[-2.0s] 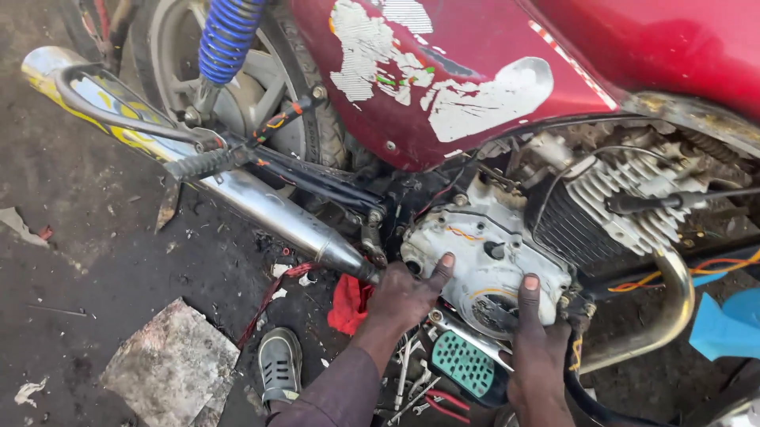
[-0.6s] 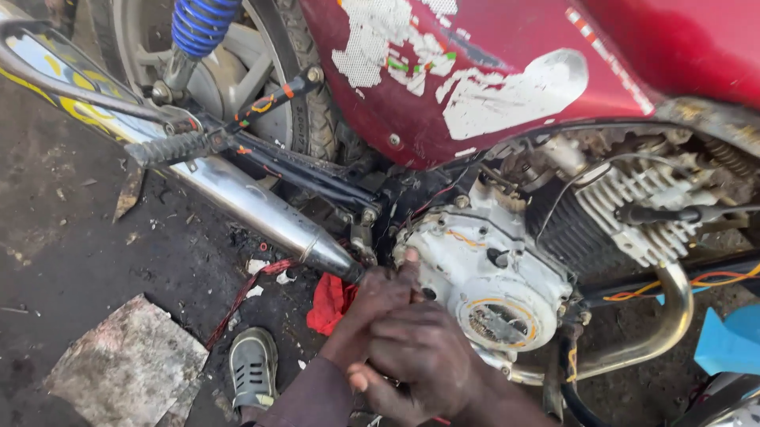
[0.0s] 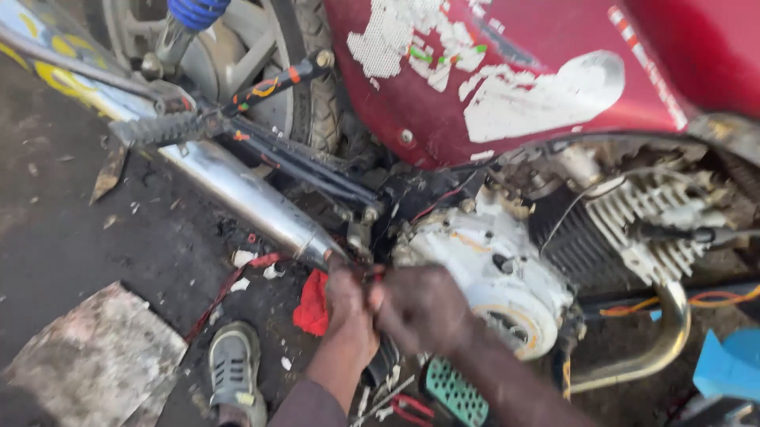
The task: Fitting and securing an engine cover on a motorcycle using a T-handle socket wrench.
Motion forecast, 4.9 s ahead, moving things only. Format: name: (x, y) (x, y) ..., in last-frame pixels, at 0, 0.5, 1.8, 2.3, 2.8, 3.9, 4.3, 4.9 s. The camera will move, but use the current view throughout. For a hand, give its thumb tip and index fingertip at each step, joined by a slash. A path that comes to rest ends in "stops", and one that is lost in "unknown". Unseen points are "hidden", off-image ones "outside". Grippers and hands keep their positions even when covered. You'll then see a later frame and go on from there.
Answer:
silver engine cover: (489, 282) (490, 278) (494, 278) (487, 274) (484, 270) (481, 272) (469, 273) (474, 274)
left hand: (346, 254)/(396, 271) (425, 265)/(392, 273) (460, 276)/(412, 292) (434, 235)/(424, 249) (437, 244)/(432, 261) (413, 220)/(414, 222) (404, 249)/(398, 251) (394, 263)/(393, 261)
right hand: (396, 316)/(394, 323) (427, 322)/(453, 342) (569, 253)/(558, 276) (536, 262)/(549, 263) (539, 252)/(543, 264) stops

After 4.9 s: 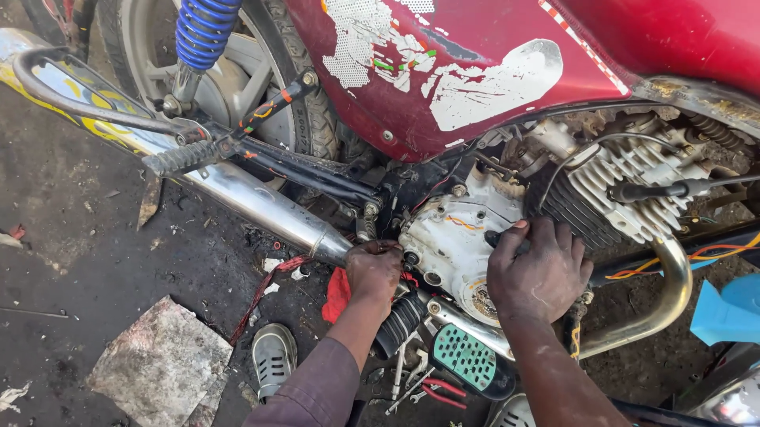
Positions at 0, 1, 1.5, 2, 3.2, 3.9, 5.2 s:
silver engine cover: (465, 251) (473, 253) (480, 281) (479, 289) (474, 288) (472, 292) (469, 285)
left hand: (399, 251)/(399, 250) (427, 267)/(404, 255) (464, 300)/(486, 227) (463, 311)/(484, 231) (459, 313)/(483, 240) stops
right hand: (524, 226)/(528, 236) (527, 232)/(532, 251) (557, 281)/(529, 266) (546, 409)/(557, 403) (509, 302)/(561, 292) (510, 307)/(552, 295) (516, 285)/(545, 296)

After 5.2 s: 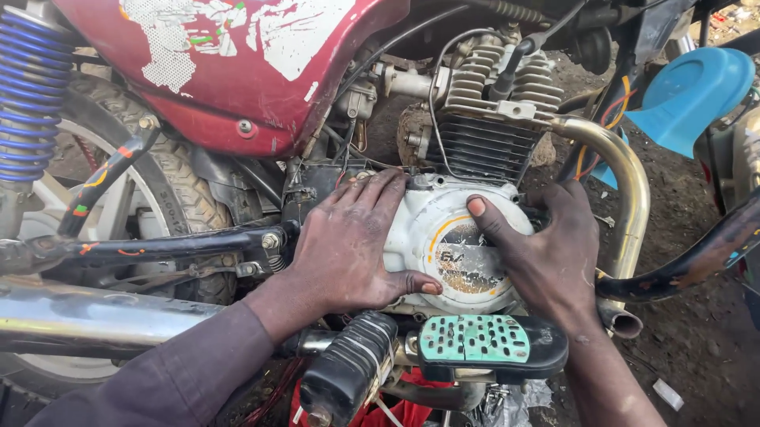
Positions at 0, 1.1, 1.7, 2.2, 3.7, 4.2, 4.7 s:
silver engine cover: (430, 247) (429, 262) (427, 261) (434, 265) (443, 265) (436, 259) (436, 259)
small metal bolt: hidden hidden hidden hidden hidden (606, 314) (529, 191)
left hand: (440, 292)/(402, 175) (516, 297)/(530, 176) (504, 296)/(531, 195) (499, 297)/(531, 210) (510, 299)/(527, 202) (504, 294)/(544, 189) (509, 301)/(537, 181)
right hand: (476, 202)/(520, 214) (526, 200)/(521, 205) (490, 229)/(521, 200) (533, 248)/(533, 204) (484, 402)/(483, 393) (633, 309)/(603, 308) (551, 194)/(551, 191)

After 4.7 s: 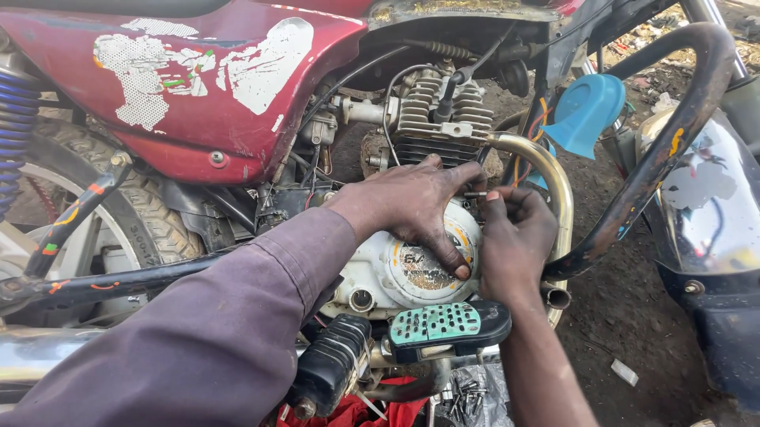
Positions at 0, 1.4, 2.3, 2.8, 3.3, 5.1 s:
T-handle socket wrench: outside outside outside outside outside (616, 139)
left hand: (464, 285)/(479, 185) (469, 283)/(481, 185) (466, 289)/(476, 194) (462, 287)/(473, 199) (456, 287)/(460, 214) (474, 281)/(474, 206)
right hand: (493, 195)/(493, 194) (471, 206)/(468, 200) (488, 215)/(473, 194) (484, 389)/(474, 385) (398, 412)/(394, 391) outside

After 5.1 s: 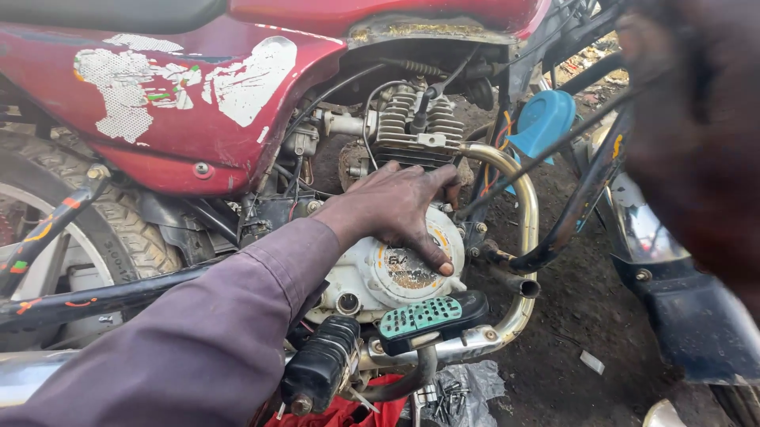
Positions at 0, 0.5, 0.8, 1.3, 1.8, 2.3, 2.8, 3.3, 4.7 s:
T-handle socket wrench: (558, 145) (554, 139) (551, 135) (546, 128) (529, 173) (540, 159) (507, 191) (534, 168) (492, 111)
left hand: (448, 276)/(445, 209) (445, 276)/(440, 207) (445, 274)/(442, 207) (449, 275)/(442, 208) (448, 276)/(442, 210) (451, 276)/(445, 210) (454, 278)/(466, 198) (453, 276)/(445, 211) (459, 278)/(465, 198)

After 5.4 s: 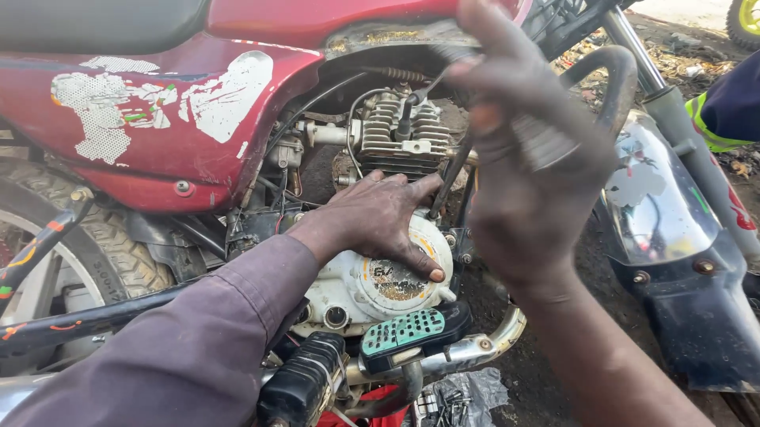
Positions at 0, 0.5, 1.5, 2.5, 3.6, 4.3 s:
T-handle socket wrench: (463, 152) (413, 118) (495, 204) (506, 139) (499, 135) (434, 198)
left hand: (439, 284)/(444, 194) (438, 282)/(447, 188) (443, 263)/(446, 196) (440, 264)/(445, 199) (413, 227)/(436, 199) (411, 231)/(419, 220)
right hand: (473, 90)/(449, 76) (471, 143)/(490, 152) (463, 161)/(452, 110) (589, 85)/(558, 44) (582, 71)/(554, 51) (406, 119)/(463, 129)

